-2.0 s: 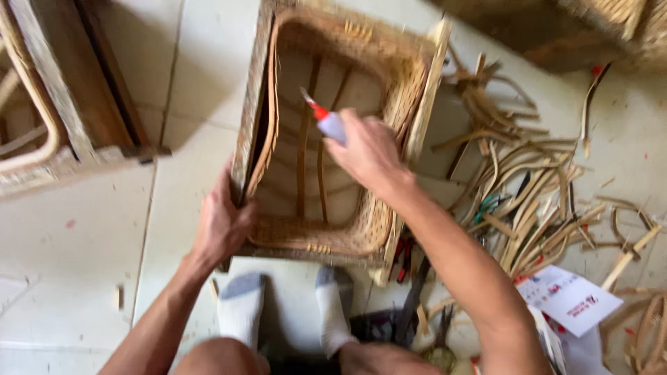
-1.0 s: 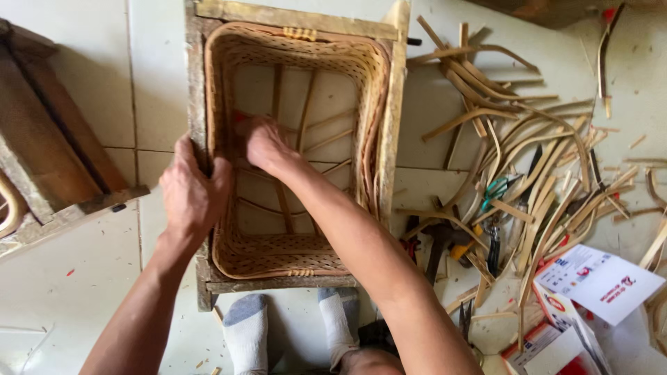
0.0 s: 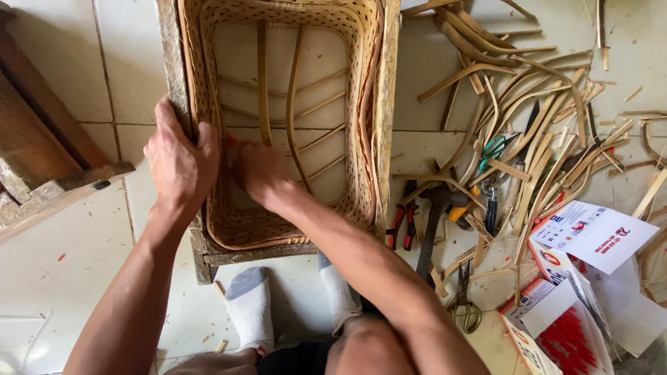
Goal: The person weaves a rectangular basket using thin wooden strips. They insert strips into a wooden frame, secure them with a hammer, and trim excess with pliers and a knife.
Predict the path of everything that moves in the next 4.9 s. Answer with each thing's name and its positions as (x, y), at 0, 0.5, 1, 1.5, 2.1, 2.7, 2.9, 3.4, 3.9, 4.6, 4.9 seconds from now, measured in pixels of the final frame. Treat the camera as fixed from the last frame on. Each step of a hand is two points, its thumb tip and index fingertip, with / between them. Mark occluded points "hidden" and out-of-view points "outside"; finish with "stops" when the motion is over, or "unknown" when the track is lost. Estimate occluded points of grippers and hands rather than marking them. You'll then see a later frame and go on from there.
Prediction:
small glue bottle with red nozzle: (233, 149) (245, 185) (266, 196) (454, 133) (463, 144) stops
knife with dark blade and wooden handle: (525, 139) (525, 139) (525, 139) (525, 139) (525, 139) (525, 139) (525, 139) (496, 222) (514, 256) (470, 282) (474, 311)
left hand: (197, 123)/(172, 96) (203, 119)/(172, 90) (206, 119)/(174, 90) (252, 211)/(180, 173) (309, 270)/(306, 231) (320, 265)/(320, 230) (322, 265)/(324, 230) (326, 270)/(323, 236) (363, 270)/(356, 233) (364, 267)/(366, 231) (360, 253)/(373, 229)
right hand: (235, 162)/(236, 165) (248, 198)/(258, 192) (274, 200)/(286, 196) (438, 126)/(448, 123) (462, 245)/(465, 242) (486, 246)/(485, 242) (520, 217)/(522, 211) (485, 229)/(494, 240) (497, 252)/(505, 250) (465, 295)/(457, 256) (451, 293)/(427, 256)

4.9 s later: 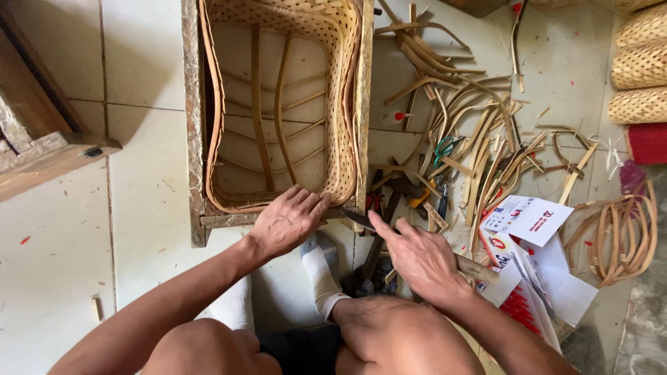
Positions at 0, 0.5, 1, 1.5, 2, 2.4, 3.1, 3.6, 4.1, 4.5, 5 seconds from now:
knife with dark blade and wooden handle: (412, 246) (403, 242) (439, 231) (403, 238) (395, 232) (430, 217) (434, 229) (434, 229) (434, 229) (434, 227) (326, 225)
hammer with dark metal head: (388, 214) (388, 214) (388, 214) (388, 214) (388, 214) (388, 214) (405, 238) (364, 238) (397, 239) (385, 244) (385, 244)
left hand: (314, 215)/(326, 191) (315, 216)/(330, 188) (315, 218)/(326, 193) (314, 230)/(303, 190) (306, 230)/(298, 191) (309, 218)/(312, 202) (307, 213)/(311, 191) (305, 217)/(310, 197) (251, 218)/(247, 169) (176, 217)/(162, 192) (199, 194)/(181, 168)
right hand: (394, 242)/(373, 208) (395, 241)/(374, 205) (408, 229)/(402, 203) (392, 222)/(396, 212) (375, 229)/(379, 219) (427, 210)/(427, 213) (399, 244)/(390, 243) (357, 251)/(362, 246) (380, 245)/(390, 239) (428, 232)/(432, 229) (317, 229)/(306, 181)

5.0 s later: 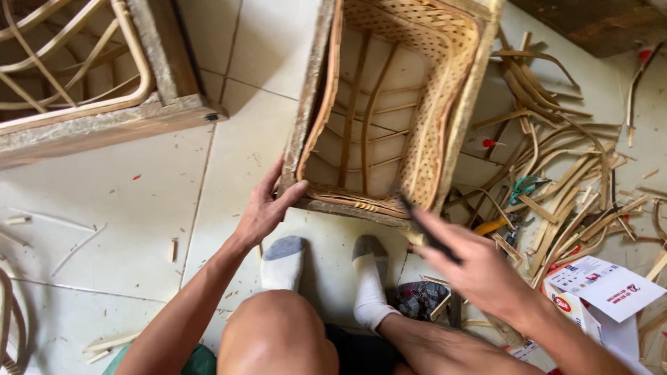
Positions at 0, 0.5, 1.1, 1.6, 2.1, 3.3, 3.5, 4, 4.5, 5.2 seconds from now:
knife with dark blade and wooden handle: (459, 260) (375, 265) (382, 246) (388, 243) (363, 271) (319, 108) (269, 86) (253, 90) (329, 58) (524, 46)
left hand: (302, 189)/(284, 160) (310, 189)/(291, 160) (321, 192)/(294, 158) (321, 192)/(296, 159) (321, 194)/(294, 160) (322, 194)/(280, 158) (322, 193)/(282, 156) (316, 193)/(287, 156) (314, 194)/(281, 152) (337, 93)/(304, 57)
right hand: (421, 255)/(423, 208) (349, 254)/(346, 224) (339, 230)/(341, 211) (340, 226)/(348, 213) (351, 262)/(349, 228) (333, 159)/(341, 154) (303, 137)/(314, 134) (291, 138)/(308, 138) (309, 81)/(320, 99) (495, 46)/(489, 56)

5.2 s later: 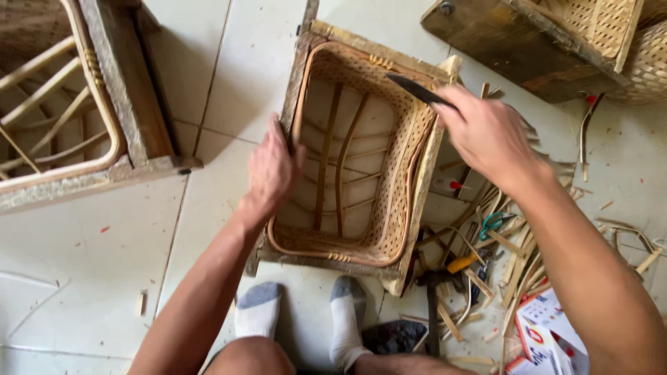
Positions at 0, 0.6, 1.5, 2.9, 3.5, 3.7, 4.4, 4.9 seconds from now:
knife with dark blade and wooden handle: (464, 112) (414, 16) (472, 19) (545, 68) (436, 37) (476, 118) (441, 307) hidden
left hand: (305, 147)/(272, 116) (301, 154)/(256, 110) (285, 159)/(260, 129) (393, 93)/(386, 53) (300, 135)/(273, 106) (308, 134)/(273, 101) (308, 141)/(273, 111) (300, 135)/(280, 116)
right hand: (441, 109)/(438, 115) (373, 35)/(381, 49) (435, 33)/(439, 50) (474, 83)/(478, 94) (374, 42)/(392, 59) (463, 102)/(459, 103) (425, 201)/(467, 182) (409, 160)/(422, 170)

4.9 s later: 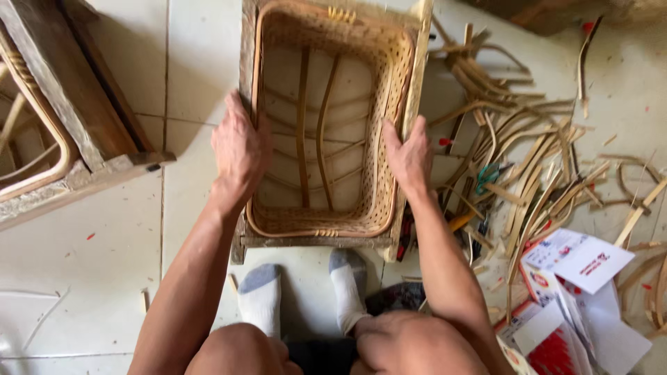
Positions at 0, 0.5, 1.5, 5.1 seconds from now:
woven basket in wooden frame: (328, 123) (328, 125) (320, 132) (250, 215)
left hand: (260, 115)/(236, 99) (266, 115)/(230, 85) (334, 250)/(326, 228) outside

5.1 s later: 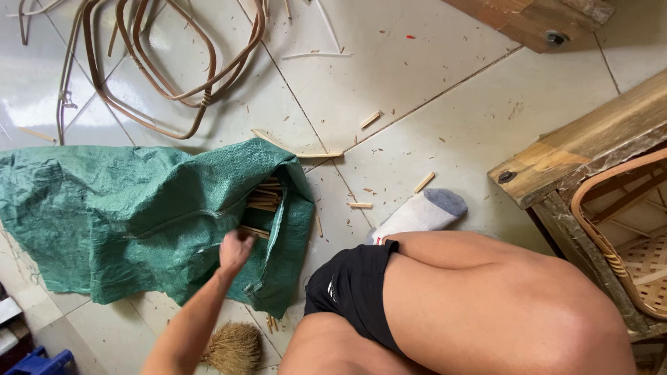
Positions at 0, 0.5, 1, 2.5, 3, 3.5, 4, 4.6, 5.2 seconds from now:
long bent rattan strip: hidden (255, 225) (248, 228) (595, 310) outside outside outside outside outside
left hand: (252, 230)/(247, 230) (246, 224)/(253, 219) (282, 223)/(290, 224) (389, 170)/(375, 153) outside outside (639, 194)/(643, 160) outside outside

